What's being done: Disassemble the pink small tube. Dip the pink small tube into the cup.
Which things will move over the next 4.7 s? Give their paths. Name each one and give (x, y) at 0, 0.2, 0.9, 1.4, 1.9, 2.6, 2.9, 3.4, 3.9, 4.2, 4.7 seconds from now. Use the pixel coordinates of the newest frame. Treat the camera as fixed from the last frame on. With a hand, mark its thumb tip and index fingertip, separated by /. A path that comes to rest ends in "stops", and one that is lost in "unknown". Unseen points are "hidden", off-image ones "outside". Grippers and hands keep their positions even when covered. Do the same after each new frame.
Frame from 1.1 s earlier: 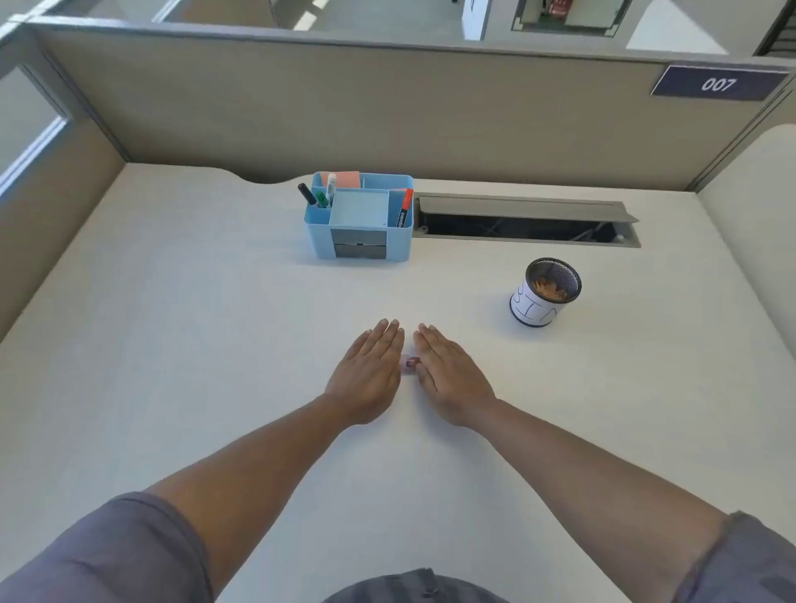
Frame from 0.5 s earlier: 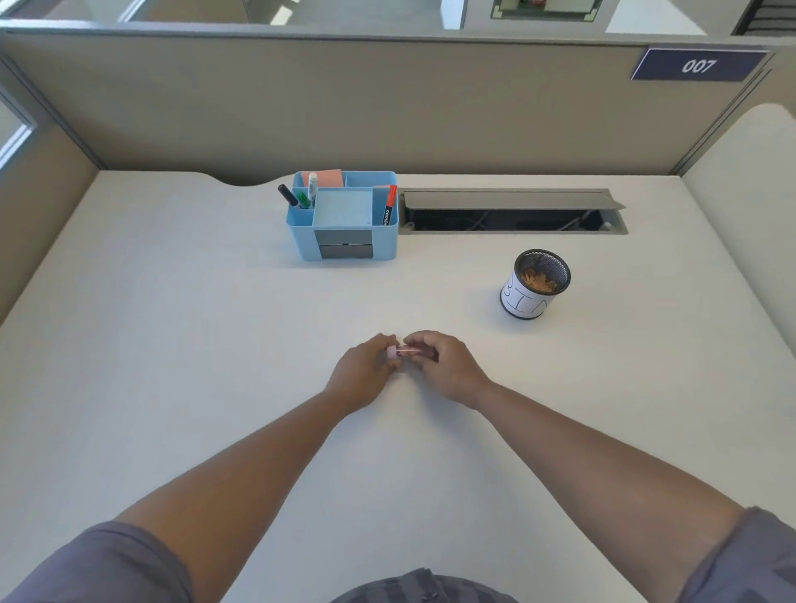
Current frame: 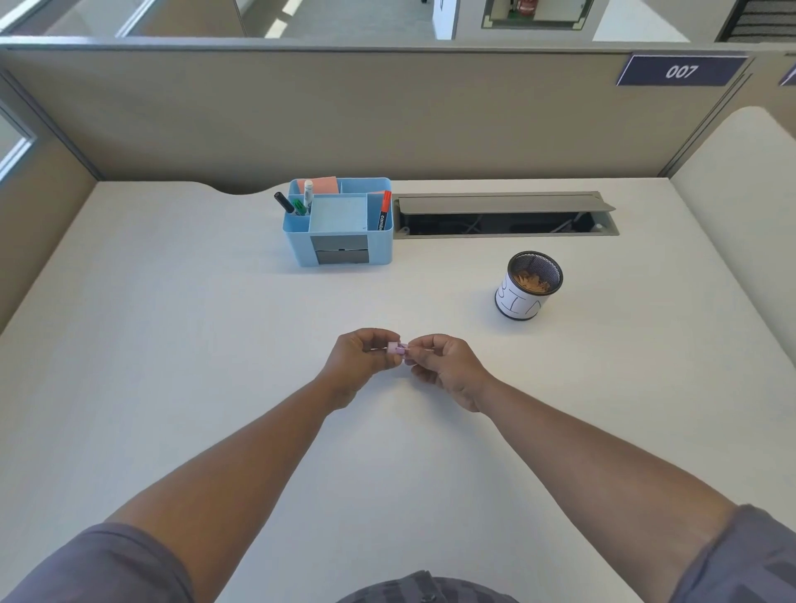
small translucent pink tube: (405, 349) (405, 354) (404, 351) (405, 349) (415, 338) (534, 291) (544, 283) (545, 279) (549, 276) (553, 275) (552, 267)
small pink tube cap: (393, 348) (392, 351) (391, 349) (390, 346) (386, 349) (436, 321) stops
left hand: (400, 361)/(397, 344) (397, 364)/(397, 349) (398, 361)/(396, 346) (397, 353)/(392, 342) (385, 346)/(390, 344) (436, 318)/(440, 323) stops
right hand: (408, 351)/(408, 352) (410, 352)/(406, 354) (410, 353)/(407, 353) (409, 355)/(406, 351) (412, 349)/(412, 347) (532, 302)/(537, 282) (548, 289)/(555, 277) (551, 289)/(558, 274) (554, 286)/(566, 265) (554, 281)/(562, 273) (550, 270)/(563, 255)

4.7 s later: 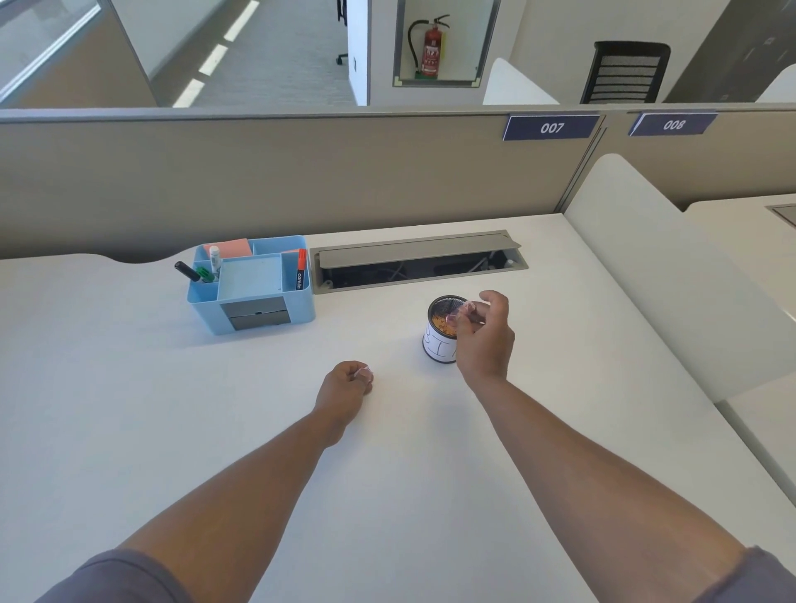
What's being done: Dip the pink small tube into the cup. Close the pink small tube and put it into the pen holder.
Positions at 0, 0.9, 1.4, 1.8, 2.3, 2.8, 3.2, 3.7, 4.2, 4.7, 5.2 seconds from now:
small translucent pink tube: (465, 312) (460, 305) (462, 307) (390, 357) (344, 392) (330, 401) (331, 404) (330, 404) (332, 405) (333, 397) (266, 287)
small pink tube cap: (364, 373) (363, 372) (360, 377) (347, 390) (324, 403) (310, 405) (311, 406) (310, 406) (315, 406) (315, 398) (248, 287)
left hand: (364, 371)/(368, 374) (363, 371)/(367, 374) (361, 375)/(364, 377) (347, 388)/(351, 391) (321, 413)/(322, 402) (311, 414)/(308, 401) (310, 408)/(312, 401) (307, 400)/(313, 402) (310, 399)/(316, 401) (285, 400)/(296, 406) (256, 392)/(264, 356)
right hand: (465, 315)/(474, 300) (463, 312)/(462, 298) (474, 308)/(483, 295) (400, 357)/(406, 342) (357, 390)/(362, 378) (345, 400)/(351, 388) (344, 413)/(347, 395) (343, 413)/(345, 396) (344, 416)/(346, 405) (349, 402)/(346, 400) (287, 289)/(282, 286)

